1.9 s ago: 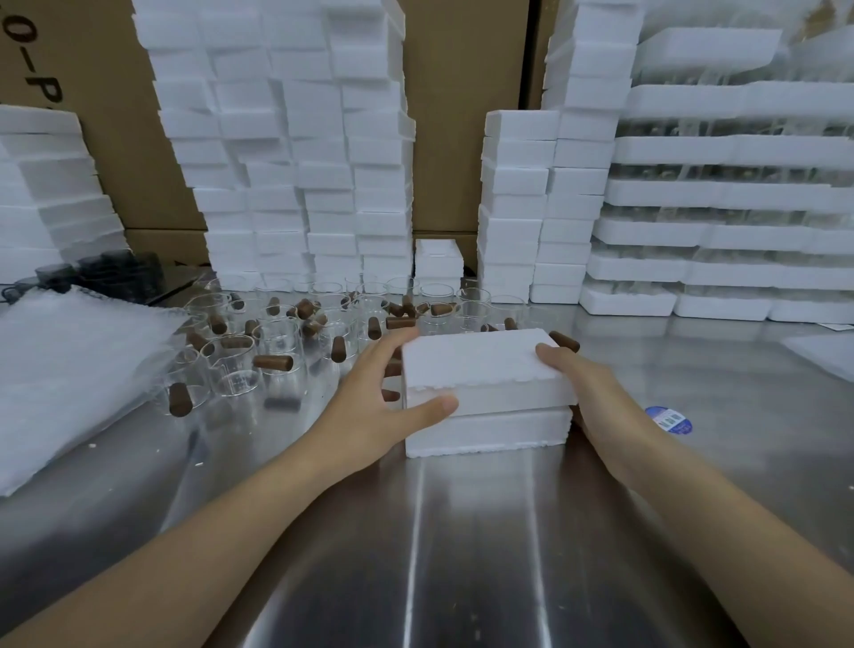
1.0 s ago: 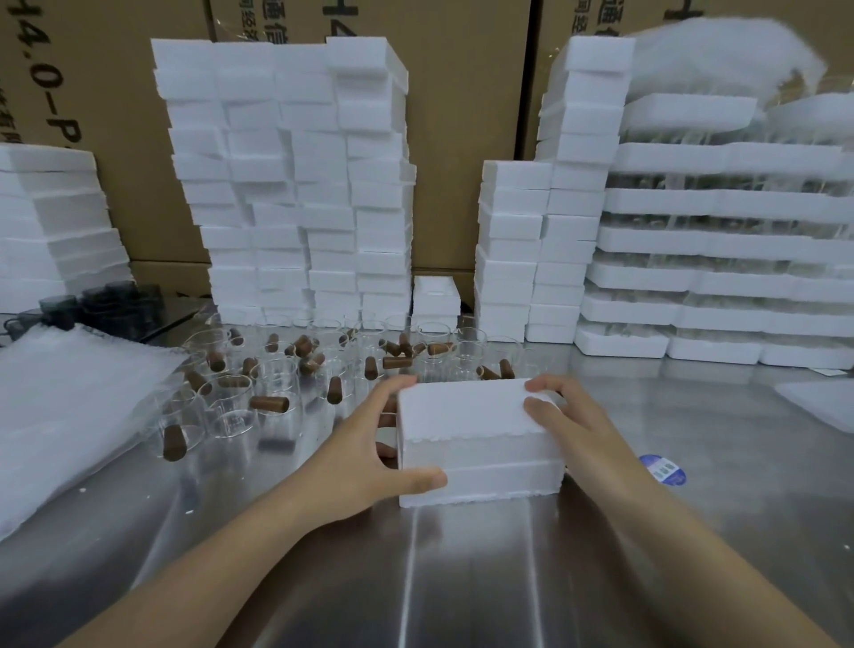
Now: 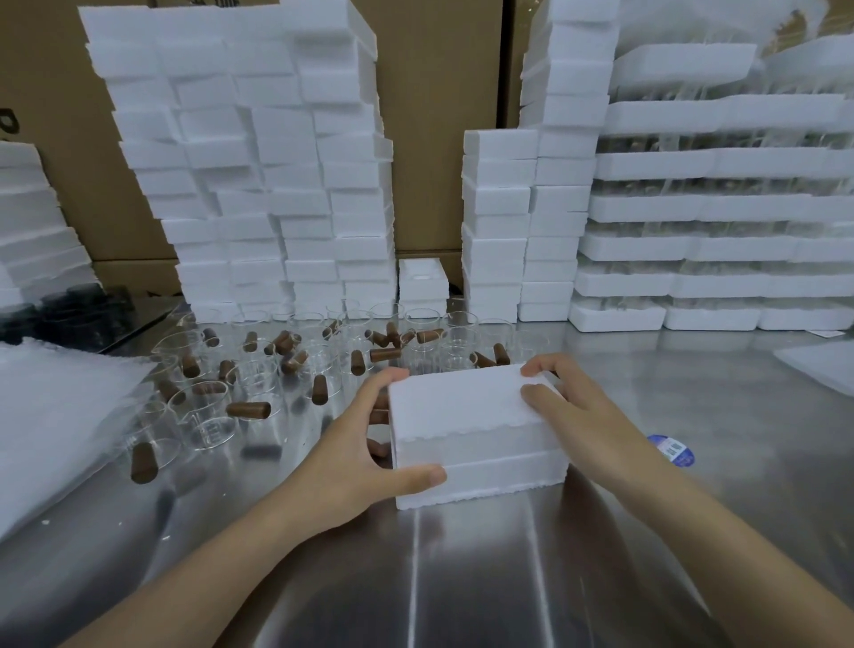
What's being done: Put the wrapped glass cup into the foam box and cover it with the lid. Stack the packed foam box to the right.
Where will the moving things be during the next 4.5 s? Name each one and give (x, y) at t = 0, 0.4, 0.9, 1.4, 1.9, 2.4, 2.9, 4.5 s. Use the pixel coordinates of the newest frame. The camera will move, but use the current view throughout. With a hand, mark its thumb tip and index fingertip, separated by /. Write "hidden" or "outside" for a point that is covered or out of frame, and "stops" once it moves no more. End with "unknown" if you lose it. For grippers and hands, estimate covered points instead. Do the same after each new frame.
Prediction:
white foam box lid: (475, 414) (478, 413) (482, 413) (482, 417) (477, 408) (572, 138) hidden hidden
white foam box base: (483, 478) (485, 475) (484, 480) (478, 485) (475, 466) (547, 185) hidden hidden
left hand: (443, 477)/(408, 369) (447, 475)/(416, 369) (444, 472)/(417, 366) (432, 474)/(423, 372) (424, 445)/(420, 378) (415, 438)/(427, 363) unknown
right hand: (532, 384)/(524, 366) (534, 383)/(527, 363) (523, 434)/(521, 371) (548, 491)/(527, 387) (554, 463)/(530, 383) (657, 206)/(663, 137) unknown

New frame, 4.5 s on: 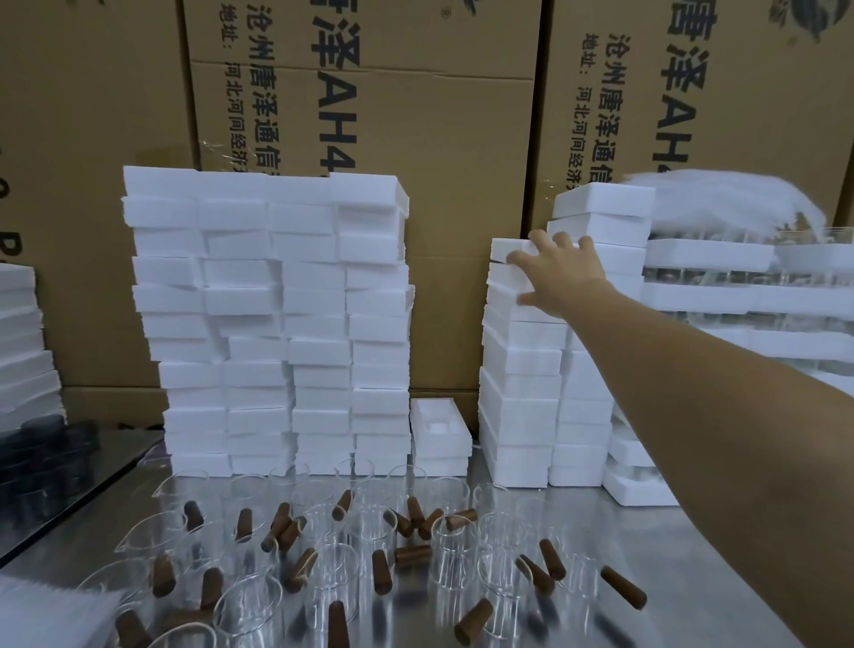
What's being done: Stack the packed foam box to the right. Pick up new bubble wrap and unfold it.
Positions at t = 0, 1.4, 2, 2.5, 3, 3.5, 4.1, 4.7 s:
pair of empty white foam box halves: (440, 436) hidden hidden hidden hidden (679, 495) (758, 611) (758, 611)

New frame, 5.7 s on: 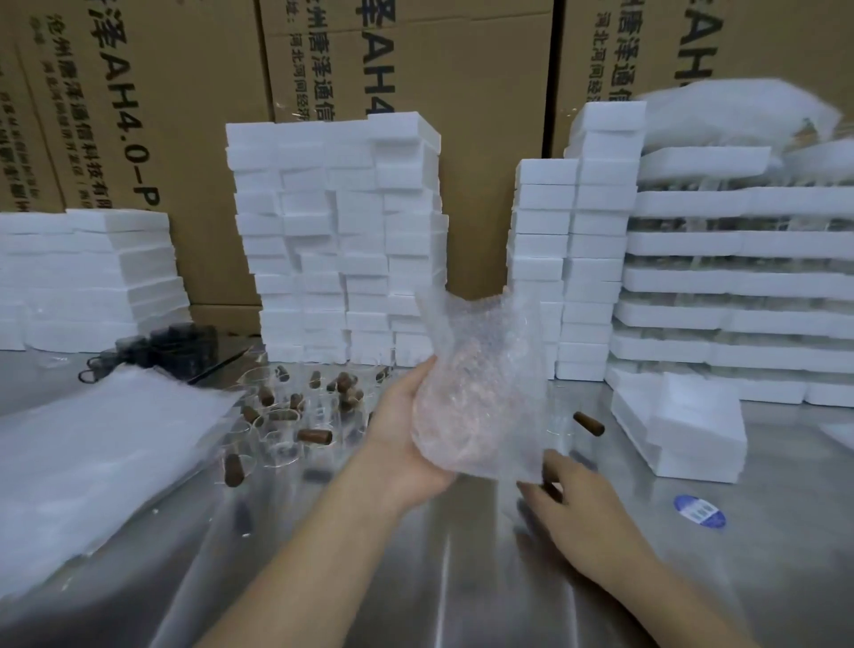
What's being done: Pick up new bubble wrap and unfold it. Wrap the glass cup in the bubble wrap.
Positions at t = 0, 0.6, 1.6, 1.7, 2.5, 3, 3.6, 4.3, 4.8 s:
clear bubble wrap pouch: (483, 385) (521, 474) (553, 551) stops
glass cup with wooden handle: (491, 428) (491, 428) (491, 428) (491, 428) (490, 427) (492, 434) (508, 395) (551, 364) (544, 361)
left hand: (465, 360)/(501, 365) (480, 415)/(488, 424) (446, 465)/(443, 434) (475, 450)/(471, 431) (473, 451)/(487, 434) (500, 459)/(504, 436) (506, 450)/(518, 430) (526, 443)/(547, 438) (548, 435)/(550, 424)
right hand: (521, 479)/(519, 480) (575, 436)/(565, 430) (575, 500)/(583, 452) (567, 500)/(580, 455) (562, 491)/(574, 454) (560, 489)/(572, 460) (548, 442)/(558, 481) (555, 411)/(538, 428) (546, 412)/(527, 417)

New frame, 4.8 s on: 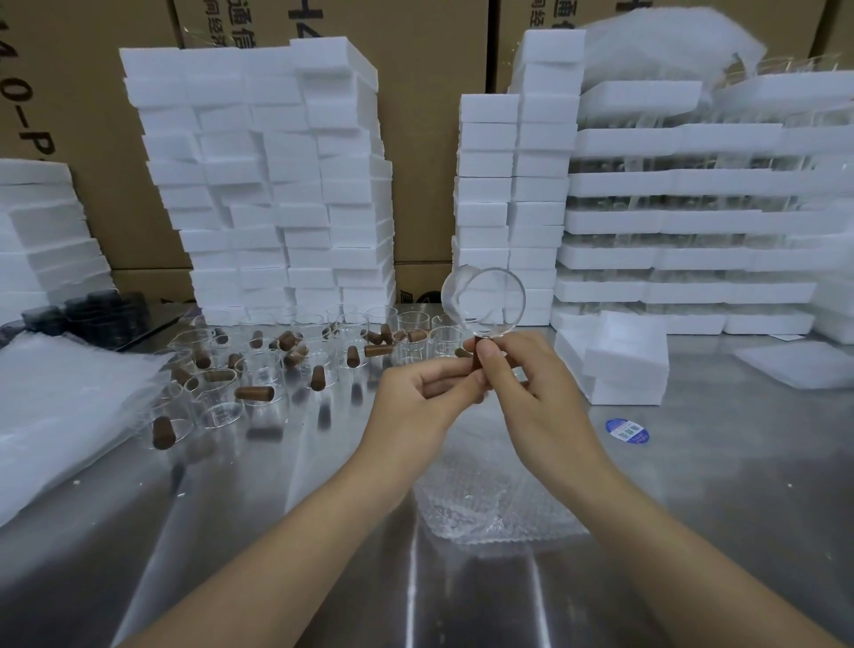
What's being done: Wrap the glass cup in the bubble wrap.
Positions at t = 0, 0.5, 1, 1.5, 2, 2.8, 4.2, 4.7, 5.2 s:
clear bubble wrap pouch: (488, 481) (488, 481) (488, 481) (488, 481) (488, 481) (488, 481) (488, 481) (488, 481) (505, 475)
glass cup with wooden handle: (484, 301) (466, 316) (480, 314) (473, 312) (465, 329) (460, 352) (460, 360) (454, 369) (524, 324)
left hand: (484, 367)/(487, 358) (485, 389)/(455, 394) (492, 384)/(469, 393) (497, 382)/(474, 392) (477, 373)/(426, 309) (480, 377)/(441, 321) (471, 394)/(449, 315) (466, 401)/(439, 337) (502, 465)/(494, 430)
right hand: (481, 344)/(463, 351) (473, 362)/(446, 368) (480, 357)/(448, 364) (482, 358)/(451, 370) (503, 340)/(492, 354) (465, 390)/(481, 327) (467, 389)/(485, 331) (492, 380)/(485, 359) (554, 348)/(538, 359)

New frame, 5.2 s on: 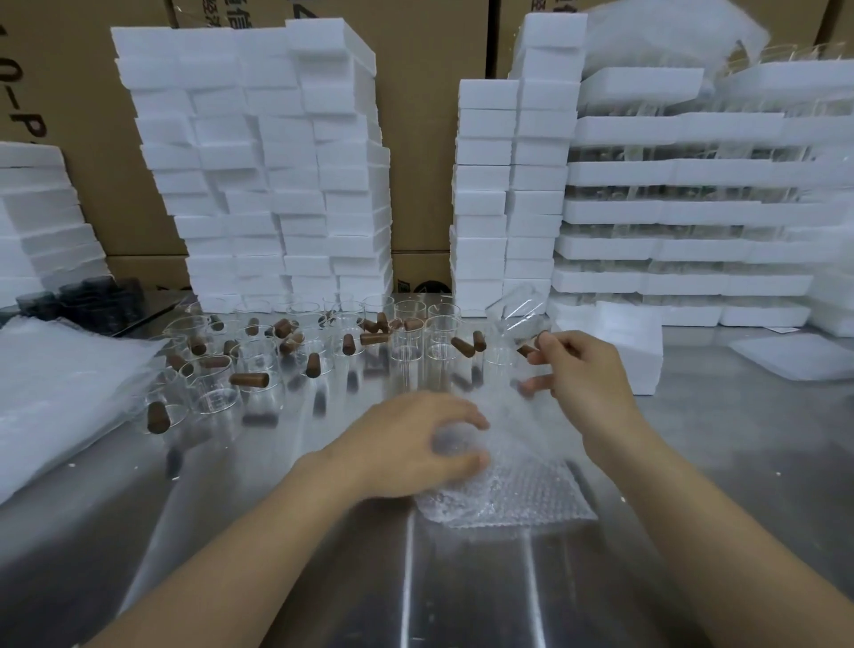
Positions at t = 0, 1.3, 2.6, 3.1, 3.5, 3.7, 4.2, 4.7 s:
clear bubble wrap pouch: (496, 461) (448, 441) (406, 423) (415, 379) (451, 357) (482, 347) (485, 359) (487, 372)
glass cup with wooden handle: (519, 313) (549, 311) (479, 340) (453, 369) (456, 361) (460, 356) (454, 347) (445, 349)
left hand: (494, 451)/(487, 418) (426, 422)/(453, 421) (432, 376)/(426, 402) (427, 344)/(431, 349) (486, 378)/(488, 373) (482, 359)/(490, 342) (432, 357)/(404, 279) (450, 364)/(437, 329)
right hand: (549, 337)/(532, 348) (565, 339)/(548, 341) (489, 365)/(489, 377) (471, 397)/(470, 406) (482, 382)/(478, 391) (527, 396)/(511, 386) (496, 394)/(487, 388) (504, 383)/(492, 386)

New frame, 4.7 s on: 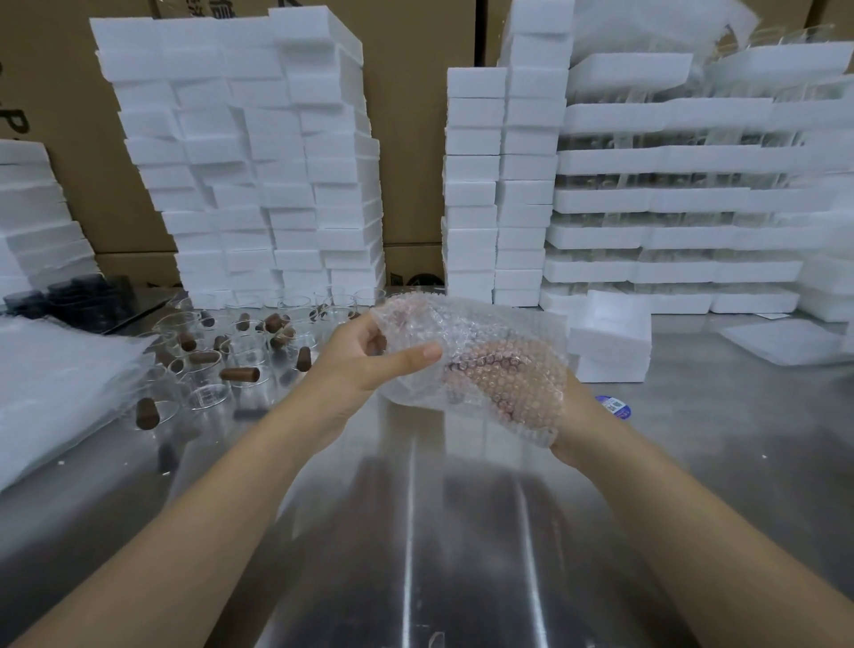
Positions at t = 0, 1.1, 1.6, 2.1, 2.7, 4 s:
clear bubble wrap pouch: (472, 361) (481, 372) (445, 355) (426, 353) (449, 361) (438, 373)
glass cup with wooden handle: (434, 339) (428, 343) (410, 337) (404, 334) (430, 350) (431, 360)
left hand: (437, 354)/(425, 319) (446, 337)/(444, 319) (404, 299)/(404, 304) (399, 297)/(388, 300) (435, 332)/(427, 335) (439, 332)/(449, 348)

